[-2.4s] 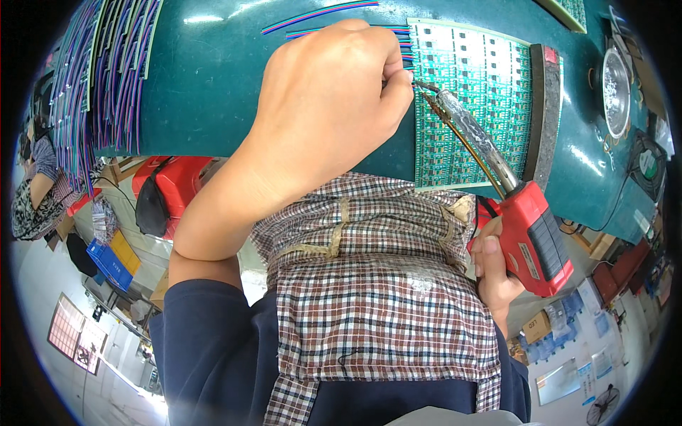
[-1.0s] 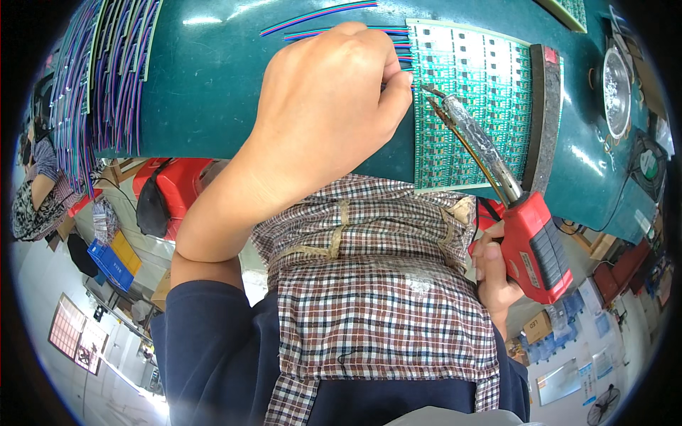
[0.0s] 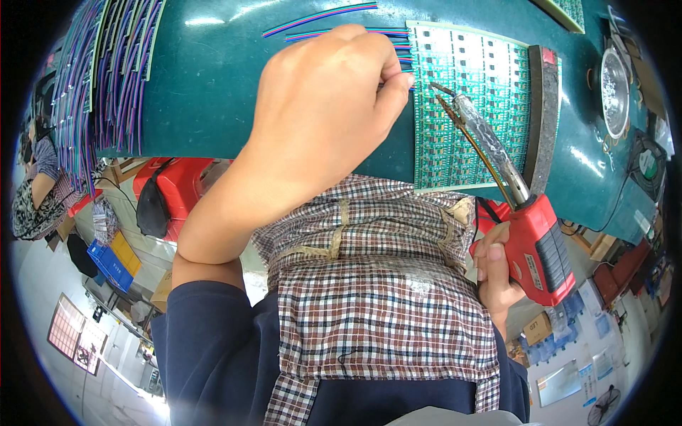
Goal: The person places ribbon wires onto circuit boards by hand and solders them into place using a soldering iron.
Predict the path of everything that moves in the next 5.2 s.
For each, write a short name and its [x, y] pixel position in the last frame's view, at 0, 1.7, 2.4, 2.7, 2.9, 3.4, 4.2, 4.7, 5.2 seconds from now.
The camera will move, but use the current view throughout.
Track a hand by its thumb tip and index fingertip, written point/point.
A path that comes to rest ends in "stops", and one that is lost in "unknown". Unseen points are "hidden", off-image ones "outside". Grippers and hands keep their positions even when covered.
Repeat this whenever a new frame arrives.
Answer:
red soldering gun: [525, 213] [514, 210] [518, 215] [514, 215] [510, 213] [513, 216] [514, 216] [510, 214] [520, 217]
multicolored ribbon wire: [318, 15] [411, 91] [413, 93] stops
left hand: [397, 73]/[373, 71] [392, 86]/[379, 82] [393, 86]/[378, 82] [394, 85]/[378, 81] stops

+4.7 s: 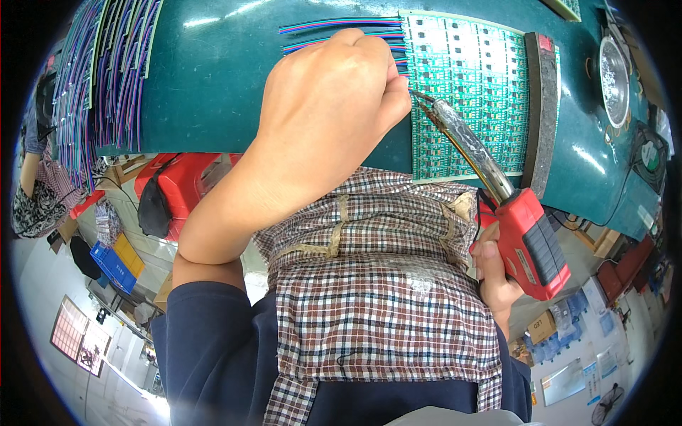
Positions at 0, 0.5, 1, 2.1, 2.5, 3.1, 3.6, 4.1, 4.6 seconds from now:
red soldering gun: [513, 209] [523, 212] [516, 208] [529, 209] [533, 210] [535, 211] [525, 213] [517, 203] [519, 206]
multicolored ribbon wire: [408, 89] [409, 88] [410, 87] [349, 90] [349, 90] [349, 90] hidden hidden hidden
multicolored ribbon wire: hidden hidden hidden hidden outside [358, 1] [376, 100] stops
left hand: [395, 80]/[373, 78] [395, 79]/[373, 77] [395, 79]/[374, 75] outside outside outside [396, 89]/[379, 86] stops

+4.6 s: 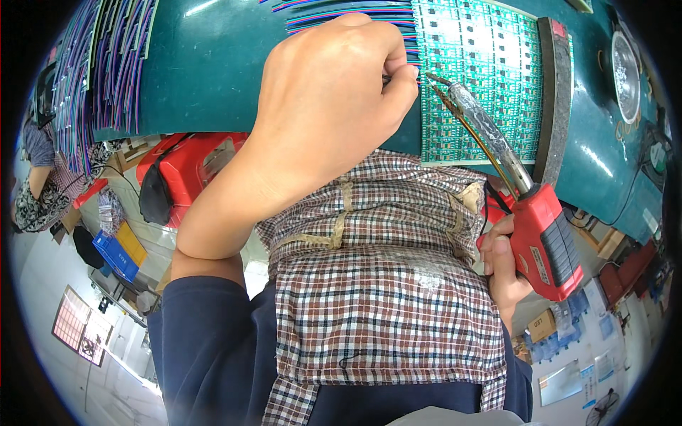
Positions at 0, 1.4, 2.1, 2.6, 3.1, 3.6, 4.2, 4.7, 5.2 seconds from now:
red soldering gun: [532, 200] [528, 203] [525, 198] [566, 209] [642, 179] [543, 219] [531, 200] [544, 205] [534, 208]
multicolored ribbon wire: [387, 79] [387, 78] [386, 78] [397, 77] [371, 85] [394, 79] stops
left hand: [403, 68]/[382, 67] [404, 66]/[381, 67] [402, 67]/[379, 68] [411, 67]/[388, 67] [404, 79]/[384, 82] [411, 69]/[389, 70] [412, 70]/[389, 70] unknown
right hand: [496, 235]/[498, 231] [495, 233]/[495, 235] [492, 233]/[494, 230] [526, 236]/[523, 232] [620, 192]/[622, 188] [505, 250]/[519, 227] [497, 237]/[505, 217] [504, 240]/[511, 219] [497, 241]/[498, 238]

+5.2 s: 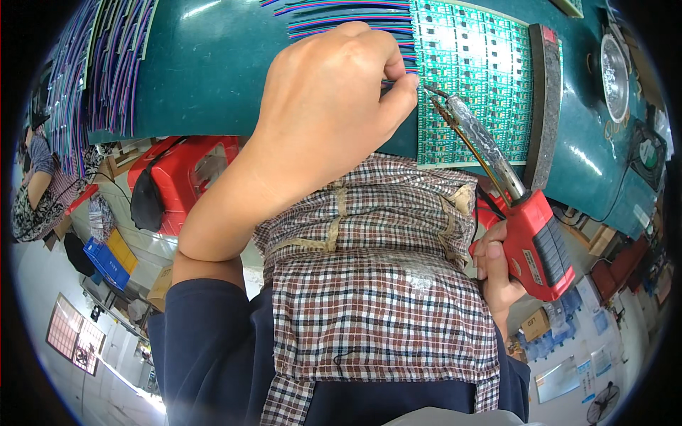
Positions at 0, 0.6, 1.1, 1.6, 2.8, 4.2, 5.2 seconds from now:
red soldering gun: [523, 208] [525, 207] [516, 203] [529, 207] [530, 171] [581, 142] [570, 135]
multicolored ribbon wire: [386, 87] [387, 88] [387, 89] [387, 91] [360, 83] hidden hidden
left hand: [402, 77]/[382, 73] [404, 79]/[382, 75] [402, 81]/[381, 78] [402, 83]/[380, 80] outside [408, 90]/[393, 86] [408, 92]/[390, 84]
right hand: [488, 241]/[488, 238] [488, 240]/[491, 237] [486, 239]/[488, 234] [492, 242]/[494, 228] [499, 193]/[502, 190] [544, 158]/[537, 156] [538, 155]/[530, 141]

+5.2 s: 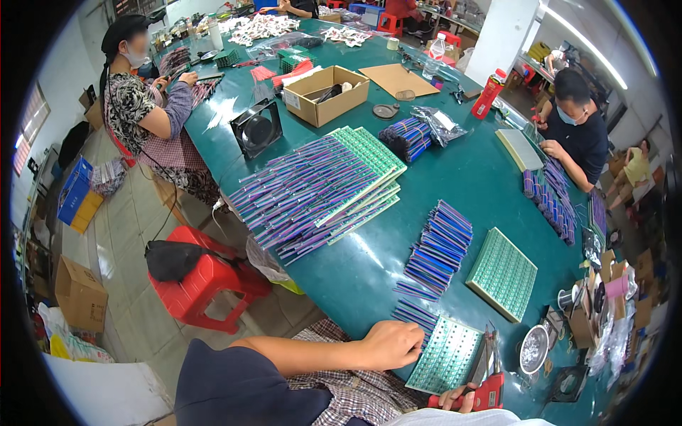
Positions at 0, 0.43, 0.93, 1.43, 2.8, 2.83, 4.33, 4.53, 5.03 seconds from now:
red soldering gun: [491, 381] [492, 382] [492, 383] [491, 385] [487, 393] [488, 390] [493, 403] [492, 406] [483, 414]
right hand: [469, 393]/[466, 387] [468, 393]/[467, 387] [470, 393]/[469, 386] [473, 393]/[470, 385] [467, 399]/[469, 390] [468, 400]/[470, 390] [466, 415]/[470, 402] [465, 419]/[470, 403] outside/[462, 413]

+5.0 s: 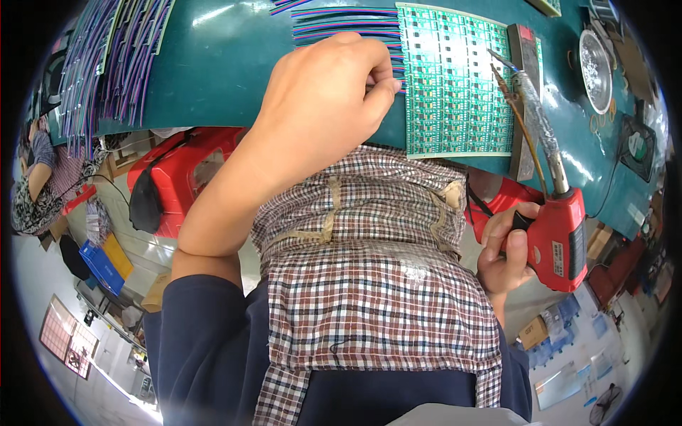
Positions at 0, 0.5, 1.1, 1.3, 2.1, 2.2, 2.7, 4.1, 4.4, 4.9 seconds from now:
red soldering gun: [559, 204] [588, 159] [584, 119] [585, 123] [592, 125] [591, 125] [576, 129] hidden hidden [577, 132]
multicolored ribbon wire: [372, 88] [394, 99] [621, 334] hidden hidden hidden hidden hidden hidden hidden
left hand: [388, 80]/[370, 78] [376, 68]/[358, 66] unknown
right hand: [516, 234]/[524, 195] [567, 181]/[562, 157] [577, 135]/[566, 106] [576, 141]/[568, 113] [580, 150]/[565, 132] [580, 151]/[567, 132] [562, 137]/[557, 116] unknown

